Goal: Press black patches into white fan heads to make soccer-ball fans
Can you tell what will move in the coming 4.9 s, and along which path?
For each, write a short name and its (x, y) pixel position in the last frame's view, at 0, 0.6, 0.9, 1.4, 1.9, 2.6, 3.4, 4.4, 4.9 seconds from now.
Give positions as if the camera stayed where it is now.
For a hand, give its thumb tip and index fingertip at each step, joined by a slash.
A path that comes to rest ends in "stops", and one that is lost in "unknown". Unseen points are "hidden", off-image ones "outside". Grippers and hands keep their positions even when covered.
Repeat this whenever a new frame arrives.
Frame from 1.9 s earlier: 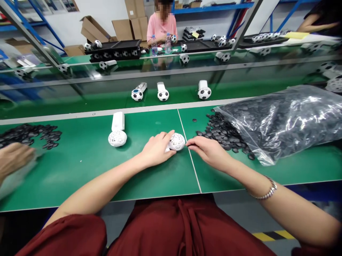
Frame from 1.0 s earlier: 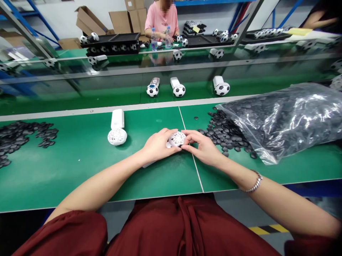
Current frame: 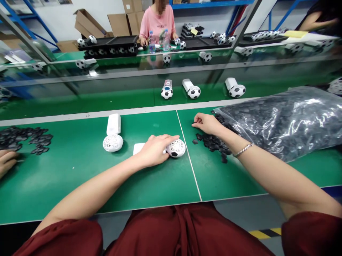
white handheld fan: (165, 149) (164, 145) (163, 144) (164, 143) (165, 144) (170, 140) (171, 140) stops
small black patch: (174, 154) (169, 152) (169, 152) (169, 152) (166, 152) hidden hidden hidden hidden
small black patch: hidden (180, 154) (180, 152) (179, 151) (177, 154) (167, 156) hidden hidden hidden
small black patch: hidden hidden hidden hidden (195, 140) (181, 156) (177, 155) (164, 154) (162, 152)
left hand: (167, 152)/(179, 138) (181, 159)/(178, 137) (181, 155)/(176, 138) (181, 153)/(178, 140) (178, 159)/(178, 138) (175, 161)/(181, 146) (175, 158)/(181, 148) (167, 158)/(174, 141) (166, 156)/(173, 140)
right hand: (193, 126)/(194, 124) (184, 151)/(182, 153) (182, 150)/(184, 149) (181, 151)/(177, 140) (196, 141)/(194, 140) (184, 154)/(183, 156) (182, 146)/(185, 147) (200, 139)/(203, 141) (199, 137)/(196, 138)

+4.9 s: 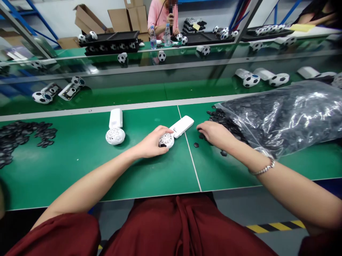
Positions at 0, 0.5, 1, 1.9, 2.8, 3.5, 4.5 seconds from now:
white handheld fan: (175, 132) (171, 130) (165, 127) (164, 118) (180, 82) (261, 77) (261, 77)
white handheld fan: (115, 128) (115, 128) (115, 128) (115, 128) (118, 130) (167, 136) (169, 138)
small black patch: (201, 135) (173, 141) (170, 142) (169, 141) hidden hidden hidden
left hand: (167, 148)/(174, 133) (172, 146)/(173, 132) (171, 145)/(173, 135) (170, 144)/(174, 135) (114, 131)/(126, 121) (170, 145)/(163, 136) (179, 145)/(177, 125)
right hand: (200, 131)/(196, 132) (174, 141)/(173, 142) (171, 142)/(173, 142) (171, 141)/(174, 141) (184, 92)/(190, 89) (205, 142)/(202, 140) (182, 140)/(178, 141)

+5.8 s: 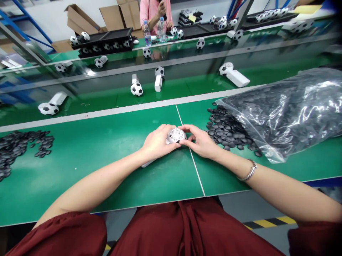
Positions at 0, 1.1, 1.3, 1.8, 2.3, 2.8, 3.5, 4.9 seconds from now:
small black patch: (178, 142) (171, 146) (171, 146) (171, 146) (171, 147) (170, 146) (170, 146) hidden
small black patch: hidden hidden (198, 138) (183, 147) (182, 148) (181, 147) (181, 147) hidden
left hand: (180, 144)/(176, 129) (166, 140)/(183, 133) (167, 145)/(183, 132) (184, 151)/(182, 133) (184, 151)/(184, 134) (183, 152)/(184, 132) (184, 152)/(183, 133) (181, 151)/(184, 141)
right hand: (180, 141)/(178, 130) (203, 139)/(201, 140) (201, 138)/(194, 136) (187, 147)/(185, 141) (184, 148)/(183, 135) (183, 148)/(182, 134) (204, 127)/(203, 128) (183, 147)/(184, 147)

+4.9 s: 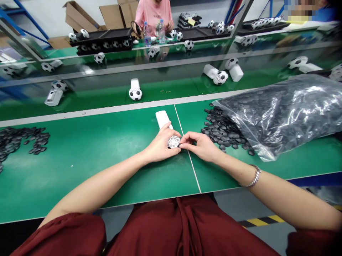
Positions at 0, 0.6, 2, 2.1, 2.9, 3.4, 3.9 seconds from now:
small black patch: (179, 146) (177, 148) (157, 148) stops
small black patch: hidden hidden (182, 133) (176, 139) (169, 144) (167, 147) (167, 146)
left hand: (179, 149)/(181, 140) (177, 153)/(182, 142) (163, 152)/(169, 134) (164, 152)/(169, 135) (163, 152)/(170, 135) (166, 153)/(170, 136) (167, 149)/(170, 137)
right hand: (180, 145)/(182, 145) (206, 123)/(207, 124) (186, 132)/(181, 133) (180, 137)/(175, 138) (172, 144)/(169, 146) (169, 146)/(170, 149) (167, 145)/(171, 145)

